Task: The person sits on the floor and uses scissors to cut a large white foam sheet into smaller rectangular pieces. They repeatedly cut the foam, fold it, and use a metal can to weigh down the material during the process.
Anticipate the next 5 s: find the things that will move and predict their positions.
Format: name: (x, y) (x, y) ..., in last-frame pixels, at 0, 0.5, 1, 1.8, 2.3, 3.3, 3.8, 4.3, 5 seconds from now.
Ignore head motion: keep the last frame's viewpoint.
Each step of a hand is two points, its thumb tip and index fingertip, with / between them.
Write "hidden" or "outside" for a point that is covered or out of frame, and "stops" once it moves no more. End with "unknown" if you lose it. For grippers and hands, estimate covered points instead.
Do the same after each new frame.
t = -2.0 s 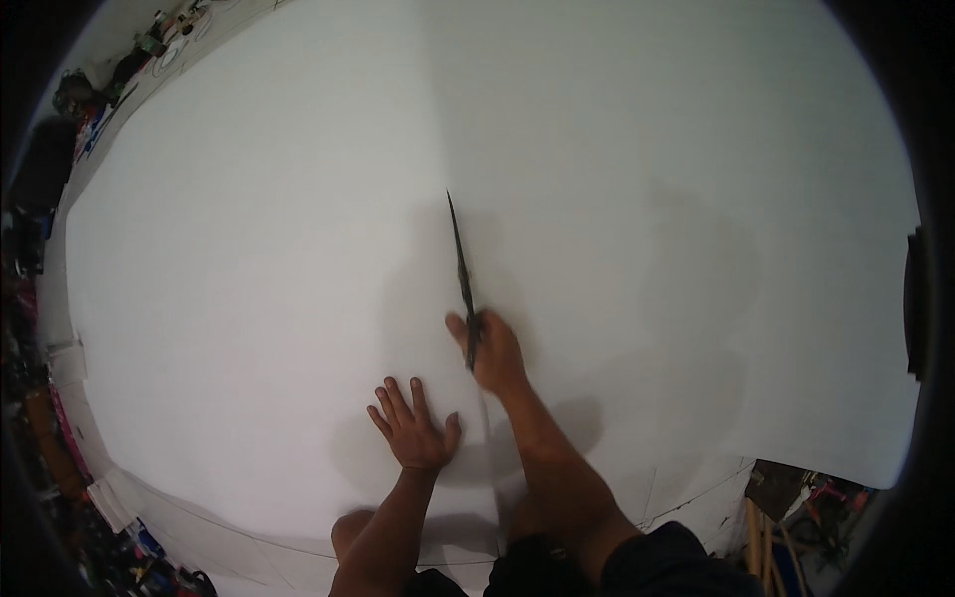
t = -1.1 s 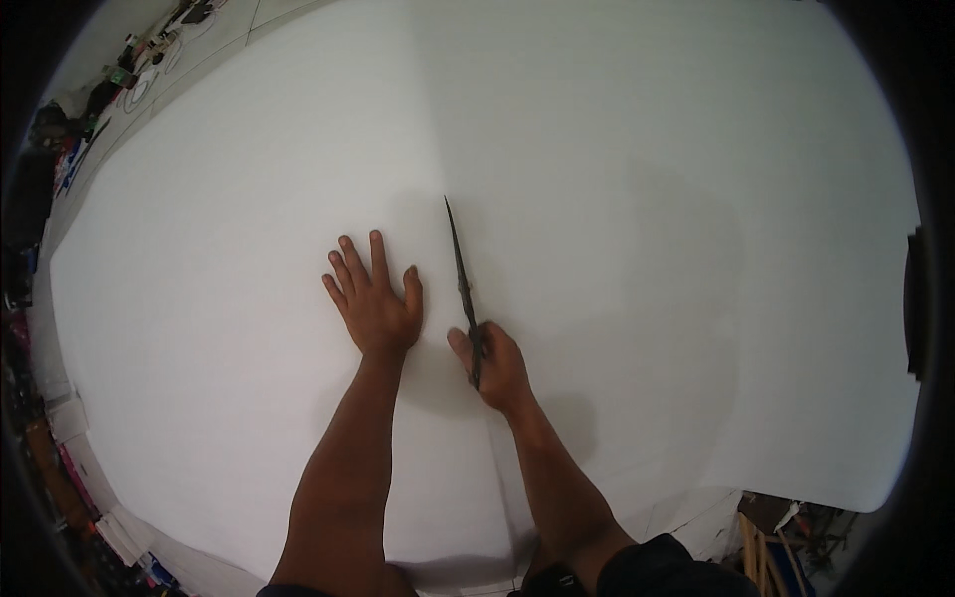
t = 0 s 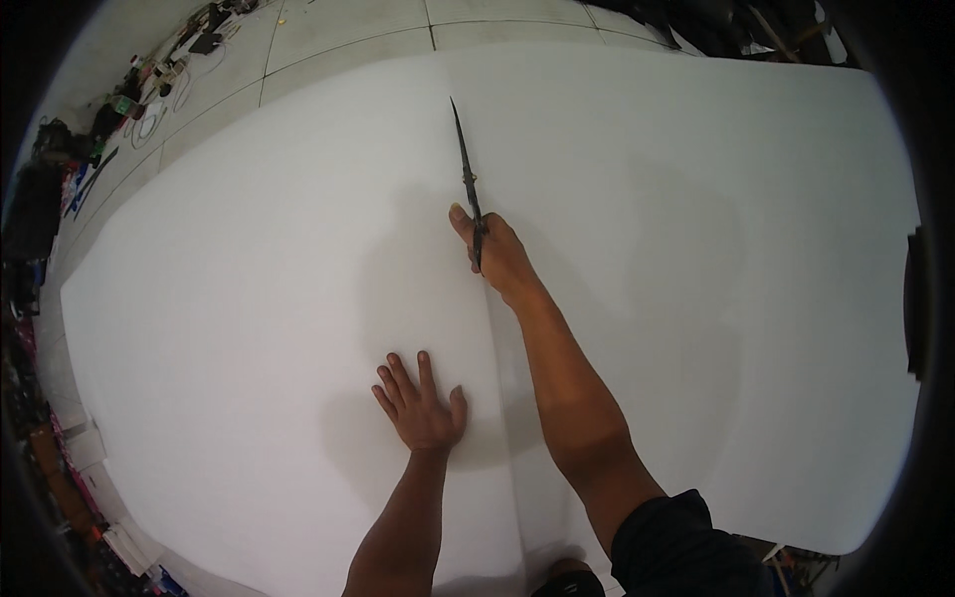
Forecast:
large black scissors: (472, 187) (458, 86) (595, 273) (594, 571) (597, 560) outside stops
left hand: (454, 390)/(420, 355) (454, 387)/(420, 351) (437, 373)/(405, 338) (424, 594)/(419, 587) outside (492, 578)/(483, 563) (504, 580)/(482, 564) (489, 577)/(477, 561) (489, 575)/(474, 557)
right hand: (453, 204)/(474, 245) (438, 84)/(462, 117) (561, 315)/(569, 326) (578, 589)/(588, 585) (577, 575)/(586, 570) (499, 593)/(514, 579) (489, 595)/(501, 584) (496, 593)/(512, 581) (495, 588)/(514, 575)

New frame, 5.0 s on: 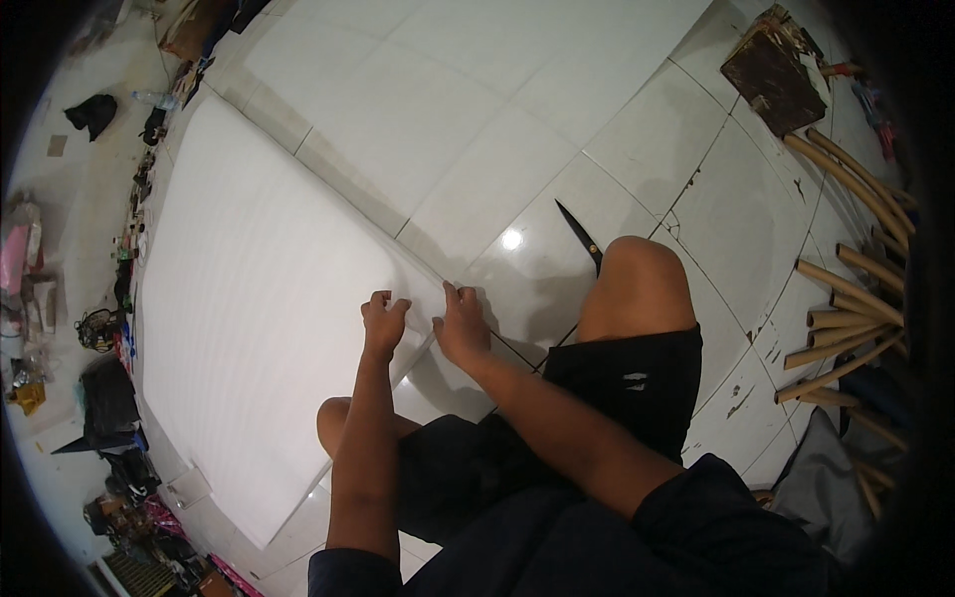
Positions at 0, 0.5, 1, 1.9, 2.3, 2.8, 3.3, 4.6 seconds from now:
right hand: (436, 323)/(443, 291) (418, 318)/(421, 302) (433, 319)/(440, 295) (420, 316)/(423, 301) (426, 311)/(441, 293) (417, 308)/(420, 305) (436, 320)/(444, 298) (434, 314)/(441, 300)

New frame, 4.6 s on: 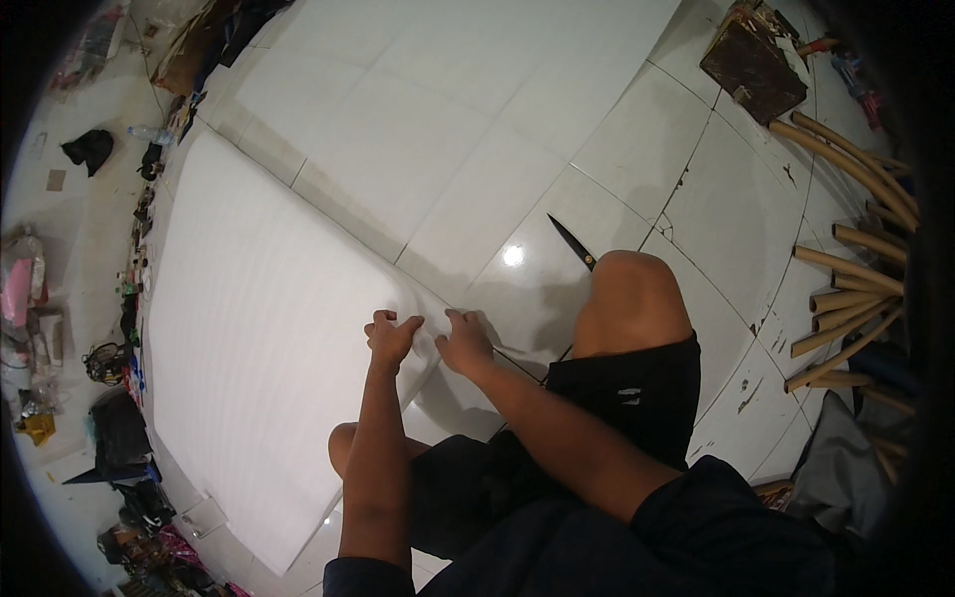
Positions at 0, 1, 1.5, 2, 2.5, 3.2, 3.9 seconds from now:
left hand: (420, 320)/(387, 318) (423, 314)/(380, 315) (418, 325)/(379, 308) (416, 317)/(414, 313) (410, 314)/(405, 313) (410, 319)/(410, 318) (420, 314)/(413, 310)
right hand: (438, 336)/(444, 321) (423, 341)/(422, 328) (442, 342)/(446, 317) (436, 332)/(442, 314) (445, 338)/(456, 319) (440, 332)/(444, 319) (434, 327)/(439, 315)

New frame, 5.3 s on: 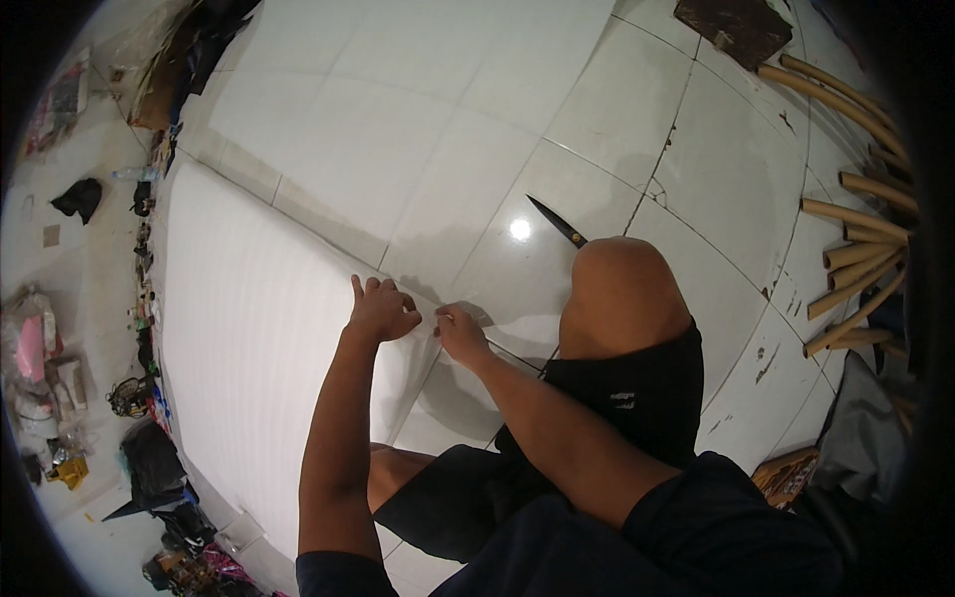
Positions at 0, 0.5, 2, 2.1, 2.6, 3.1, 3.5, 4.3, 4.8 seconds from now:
long white foam sheet: (410, 84) (410, 84) (410, 84) (410, 84) (276, 53) hidden hidden hidden hidden
left hand: (413, 318)/(408, 311) (413, 319)/(407, 311) (389, 290)/(384, 272) (354, 319)/(343, 300) (406, 502)/(387, 496) outside outside outside outside
right hand: (436, 322)/(435, 316) (429, 334)/(430, 326) (434, 300)/(444, 281) (437, 282)/(442, 248) (437, 174)/(450, 163) unknown

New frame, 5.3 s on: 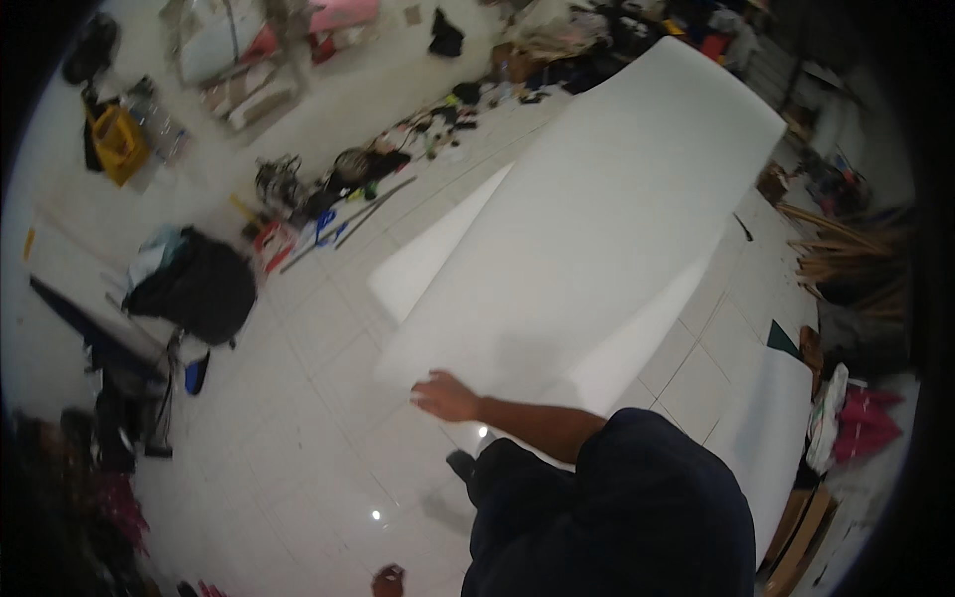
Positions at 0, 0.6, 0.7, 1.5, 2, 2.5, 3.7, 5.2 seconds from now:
long white foam sheet: (582, 239) (547, 188) (542, 191) (503, 326) (524, 308) (499, 325) (473, 331) (511, 387)
rectangular metal can: (485, 365) (485, 365) (485, 365) (485, 365) (485, 365) (486, 361) (454, 406) (455, 402)
left hand: (394, 569)/(392, 566) (327, 427)/(327, 425) (327, 407)/(327, 406) (416, 254)/(429, 251) (444, 298)/(451, 304) (454, 311)/(452, 312) (454, 319)/(446, 322) (428, 305)/(426, 309)
right hand: (418, 403)/(415, 395) (486, 409)/(496, 397) (516, 412)/(525, 402) (564, 439)/(567, 435) (511, 412)/(512, 414) (485, 370)/(493, 371) (458, 413)/(464, 414) (563, 468)/(561, 478)

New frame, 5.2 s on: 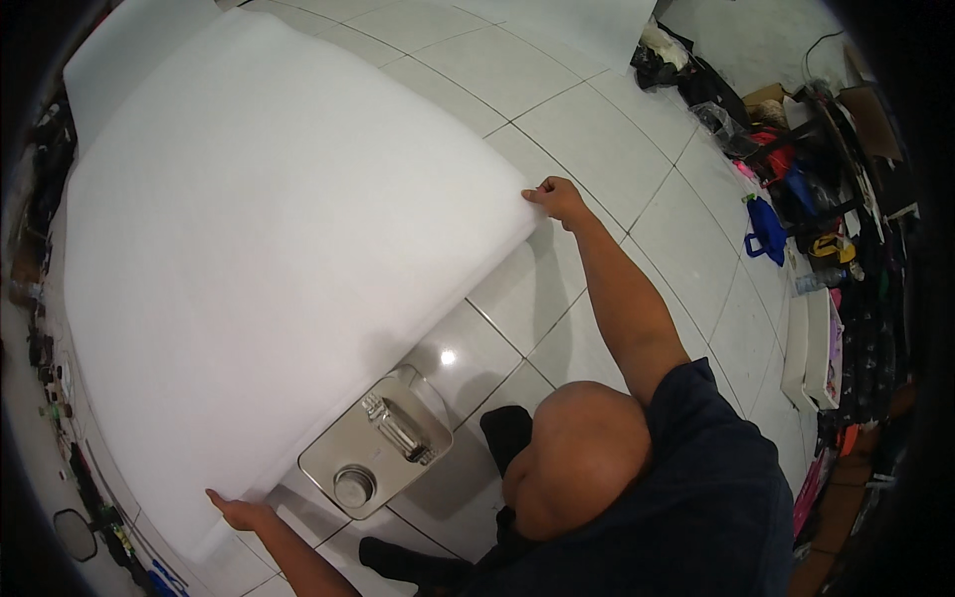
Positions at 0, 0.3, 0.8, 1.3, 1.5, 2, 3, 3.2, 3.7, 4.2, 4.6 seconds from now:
long white foam sheet: (254, 224) (255, 220) (253, 251) (226, 186) stops
rectangular metal can: (376, 443) (376, 443) (376, 443) (376, 443) (381, 446) (262, 392) (239, 318) stops
left hand: (207, 485)/(224, 488) (229, 488)/(235, 504) (310, 471)/(274, 426) (320, 453)/(287, 419) (317, 446)/(285, 412) (316, 446)/(286, 414) outside/(384, 578) outside outside/(394, 22) outside outside
right hand: (522, 195)/(541, 199) (524, 196)/(543, 194) (533, 194)/(533, 180) (445, 466)/(351, 430) (453, 459)/(357, 438) (366, 451)/(238, 361) (640, 565)/(627, 499) (795, 453)/(777, 436) (750, 18)/(744, 30) (681, 27)/(694, 41) outside

